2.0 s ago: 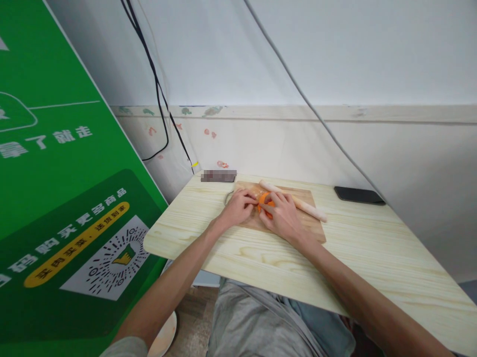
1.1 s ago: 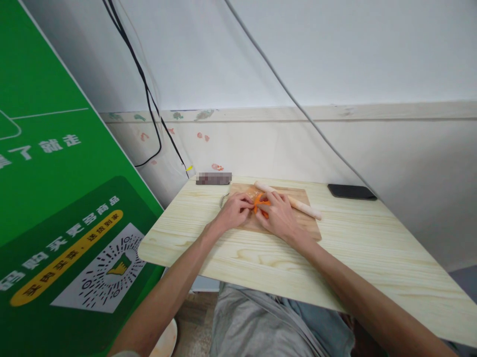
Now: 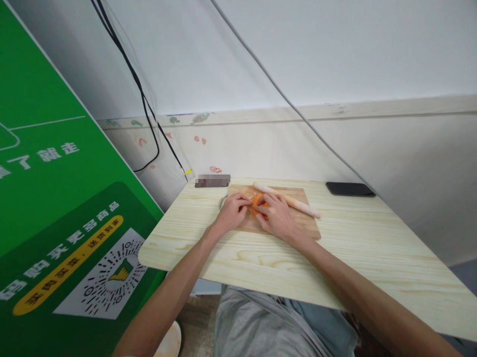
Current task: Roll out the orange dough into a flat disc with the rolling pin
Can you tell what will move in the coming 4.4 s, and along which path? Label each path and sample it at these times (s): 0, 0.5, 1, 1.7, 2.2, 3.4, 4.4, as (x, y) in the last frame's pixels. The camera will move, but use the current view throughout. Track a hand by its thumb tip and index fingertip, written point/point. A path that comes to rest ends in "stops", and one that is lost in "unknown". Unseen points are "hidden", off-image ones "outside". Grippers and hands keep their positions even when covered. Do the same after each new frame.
orange dough: (258, 203) (258, 205) (264, 208) (266, 209) (273, 211) stops
wooden rolling pin: (286, 199) (286, 199) (286, 199) (286, 199) (285, 199) (274, 209) (272, 203)
left hand: (243, 207)/(254, 207) (242, 207)/(254, 207) (251, 207)/(257, 202) (255, 209)/(256, 194) (253, 201)/(251, 189) (260, 200)/(261, 192) (259, 192)/(259, 184)
right hand: (256, 211)/(252, 211) (258, 209)/(253, 208) (274, 201)/(260, 194) (277, 201)/(260, 189) (289, 202)/(287, 199) (287, 202)/(283, 189) (285, 192)/(284, 180)

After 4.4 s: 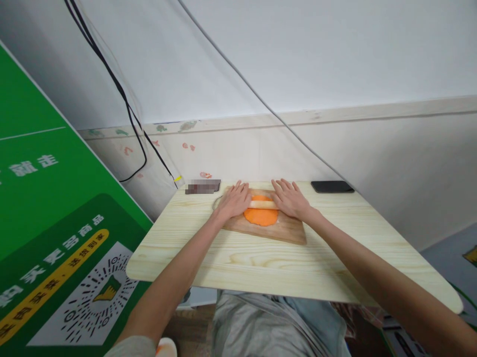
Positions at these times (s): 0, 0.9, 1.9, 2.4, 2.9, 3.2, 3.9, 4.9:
left hand: (249, 195)/(249, 187) (253, 206)/(254, 197) (268, 210)/(270, 199) stops
right hand: (273, 193)/(272, 181) (273, 204)/(271, 193) (281, 216)/(276, 217) (281, 215)/(276, 216) (279, 215)/(275, 215) (279, 214)/(275, 215) (281, 221)/(279, 228) (277, 216)/(275, 216)

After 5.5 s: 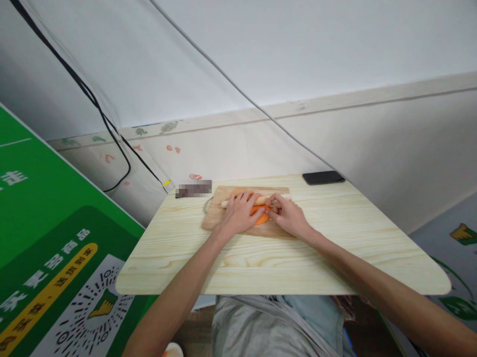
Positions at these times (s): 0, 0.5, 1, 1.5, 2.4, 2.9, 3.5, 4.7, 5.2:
right hand: (267, 210)/(267, 206) (268, 210)/(265, 204) (274, 208)/(264, 206) (273, 208)/(265, 207) (274, 209)/(265, 208) (278, 206)/(271, 204) (277, 208)/(271, 211) (277, 204)/(270, 206) (275, 193)/(267, 186)

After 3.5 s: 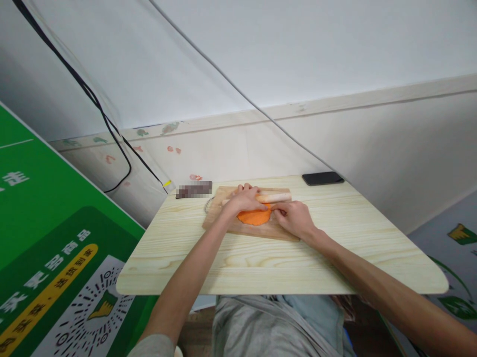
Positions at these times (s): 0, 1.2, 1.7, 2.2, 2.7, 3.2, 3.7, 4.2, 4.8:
wooden rolling pin: (256, 199) (256, 200) (256, 202) (254, 195) (253, 203) (253, 210) (253, 199) (254, 214) (253, 208)
right hand: (277, 209)/(271, 212) (277, 205)/(271, 207) (275, 194)/(267, 188) (268, 186)/(264, 179) (266, 197)/(266, 188) (268, 211)/(266, 196) (263, 189)/(264, 181) (268, 219)/(264, 199) (265, 206)/(265, 194)

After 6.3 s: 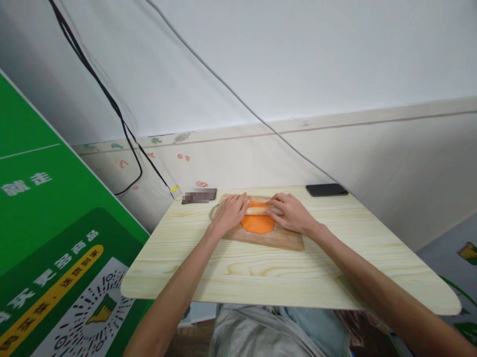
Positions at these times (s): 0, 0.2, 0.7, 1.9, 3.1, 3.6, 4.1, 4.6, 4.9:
orange dough: (257, 218) (257, 218) (259, 219) (258, 212) (251, 198) (249, 199) (255, 211) stops
wooden rolling pin: (257, 211) (258, 211) (269, 199) (271, 198) (272, 197) (277, 191) stops
left hand: (248, 202)/(249, 198) (246, 199)/(247, 194) (271, 233)/(269, 221) (255, 223)/(267, 221) (241, 204)/(252, 203) (240, 203)/(246, 194) (238, 213)/(247, 208) (239, 200)/(240, 197) (244, 202)/(241, 196)
right hand: (268, 211)/(265, 207) (269, 213)/(264, 207) (277, 204)/(274, 198) (279, 203)/(275, 197) (279, 202)/(276, 196) (284, 197)/(281, 192) stops

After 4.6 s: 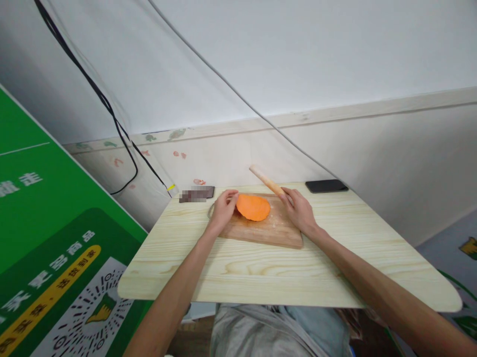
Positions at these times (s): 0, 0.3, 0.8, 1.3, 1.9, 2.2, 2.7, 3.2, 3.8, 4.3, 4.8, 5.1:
orange dough: (253, 207) (255, 204) (256, 212) (259, 216) stops
wooden rolling pin: (275, 188) (276, 188) (274, 188) (274, 189) (273, 191) (260, 204) (258, 210) (258, 204) (257, 205) (256, 199) (256, 207) (256, 205)
left hand: (237, 196)/(239, 193) (243, 198)/(240, 192) (246, 205)/(251, 199) (252, 209)/(258, 205) (245, 199)/(251, 199) (228, 190)/(232, 188) (240, 201)/(241, 191) (239, 195)/(241, 186) (241, 196)/(243, 188) (239, 189)/(241, 187) (242, 200)/(243, 190) (241, 196)/(243, 185)
right hand: (282, 194)/(280, 189) (282, 194)/(279, 189) (282, 195)/(279, 190) (281, 195)/(278, 190) (279, 196)/(277, 191) (271, 207)/(265, 200) (266, 200)/(264, 195) (265, 191)/(263, 187) (267, 194)/(265, 185) (265, 188)/(265, 185) (269, 197)/(268, 186) (267, 194)/(268, 184)

